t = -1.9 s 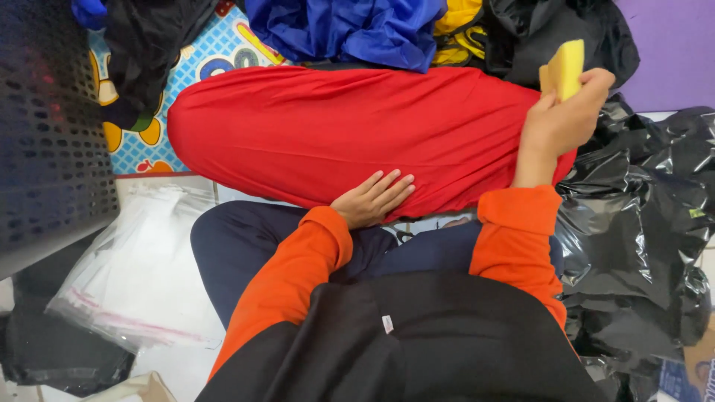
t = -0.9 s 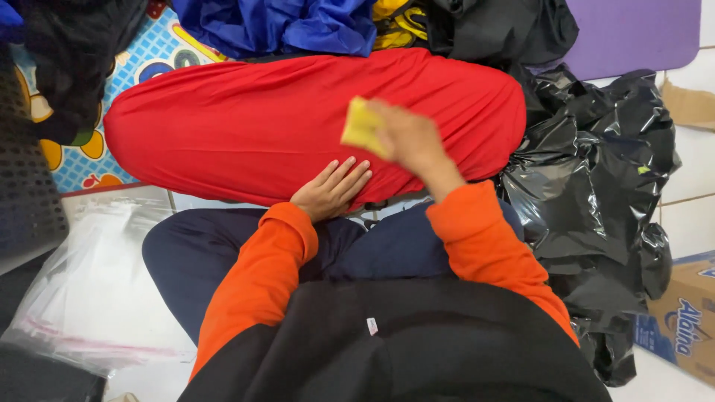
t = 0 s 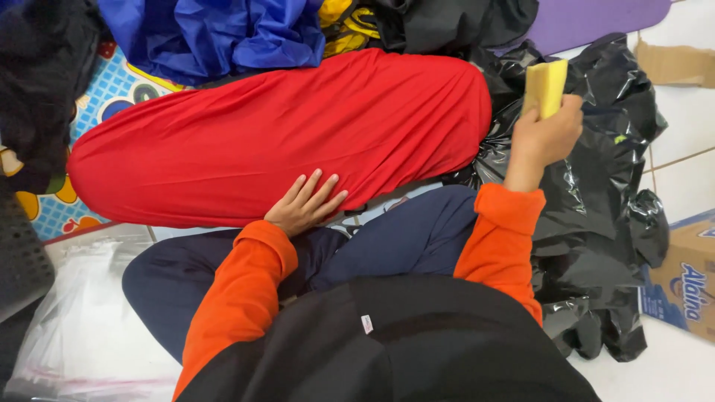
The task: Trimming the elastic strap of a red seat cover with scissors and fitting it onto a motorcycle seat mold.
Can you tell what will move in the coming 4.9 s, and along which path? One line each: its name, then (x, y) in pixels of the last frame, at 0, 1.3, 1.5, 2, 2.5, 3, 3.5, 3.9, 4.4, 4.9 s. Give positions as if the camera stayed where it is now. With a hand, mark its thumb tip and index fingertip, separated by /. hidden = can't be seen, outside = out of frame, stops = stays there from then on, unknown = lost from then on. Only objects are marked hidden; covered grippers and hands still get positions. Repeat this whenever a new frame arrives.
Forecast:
yellow sponge: (545, 89) (458, 68) (283, 173) (370, 78) (429, 51) (343, 63) (233, 135) (194, 108) (314, 26) (191, 18)
left hand: (329, 207)/(345, 189) (324, 197)/(346, 183) (322, 199)/(331, 193) (336, 200)/(345, 181) (325, 197)/(341, 178) (326, 193)/(340, 176) (336, 191)/(336, 173) (331, 188)/(341, 166) (334, 192)/(343, 169) (335, 193)/(335, 173)
right hand: (535, 108)/(556, 104) (450, 78)/(475, 72) (296, 183)/(288, 155) (369, 89)/(398, 58) (424, 67)/(444, 46) (348, 73)/(363, 52) (250, 143)/(242, 115) (218, 124)/(213, 90) (317, 36)/(343, 10) (214, 38)/(211, 13)

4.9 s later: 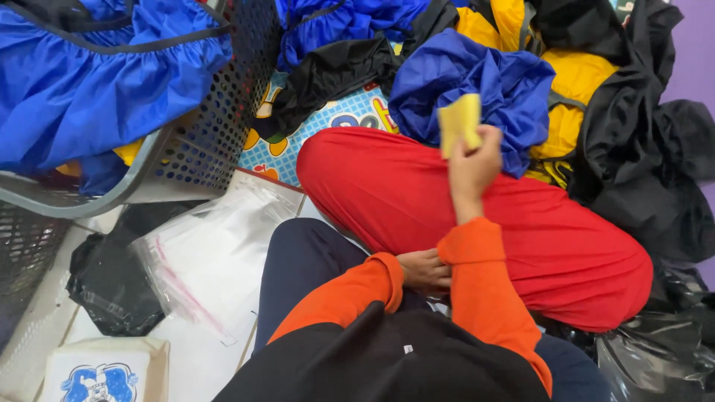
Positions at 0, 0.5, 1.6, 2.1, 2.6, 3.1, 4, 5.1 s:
yellow sponge: (460, 125) (467, 194) (490, 282) (617, 271) (637, 256) (611, 242) (471, 240) (520, 228)
red seat cover: (475, 218) (475, 218) (475, 218) (475, 218) (475, 218) (475, 218) (444, 219) (448, 220)
left hand: (450, 291)/(464, 276) (448, 287)/(468, 276) (441, 296)/(462, 289) (441, 289)/(466, 285) (438, 281)/(466, 281) (431, 277)/(456, 272) (280, 150)/(293, 155) (279, 131)/(277, 150)
right hand: (462, 142)/(477, 130) (472, 206)/(489, 202) (490, 294)/(509, 284) (604, 278)/(631, 291) (618, 266)/(637, 271) (597, 250)/(618, 257) (470, 247)/(487, 229) (518, 234)/(538, 227)

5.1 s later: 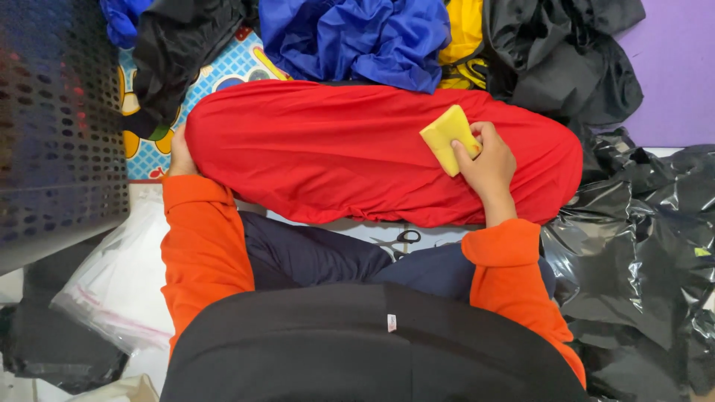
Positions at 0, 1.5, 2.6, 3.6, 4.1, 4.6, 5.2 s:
yellow sponge: (450, 140) (452, 160) (462, 151) (386, 241) stops
red seat cover: (382, 153) (382, 156) (427, 161) (430, 160) (438, 166) (518, 182) (412, 144)
left hand: (166, 113)/(175, 136) (204, 103)/(196, 99) (280, 103)/(287, 113) (376, 157)/(379, 154) (398, 205)/(404, 173) (358, 174)/(373, 161) (328, 132)/(304, 105)
right hand: (453, 145)/(470, 132) (465, 164)/(477, 155) (473, 153)/(487, 150) (557, 196)/(567, 193) (596, 195)/(593, 199) outside (553, 153)/(578, 136)

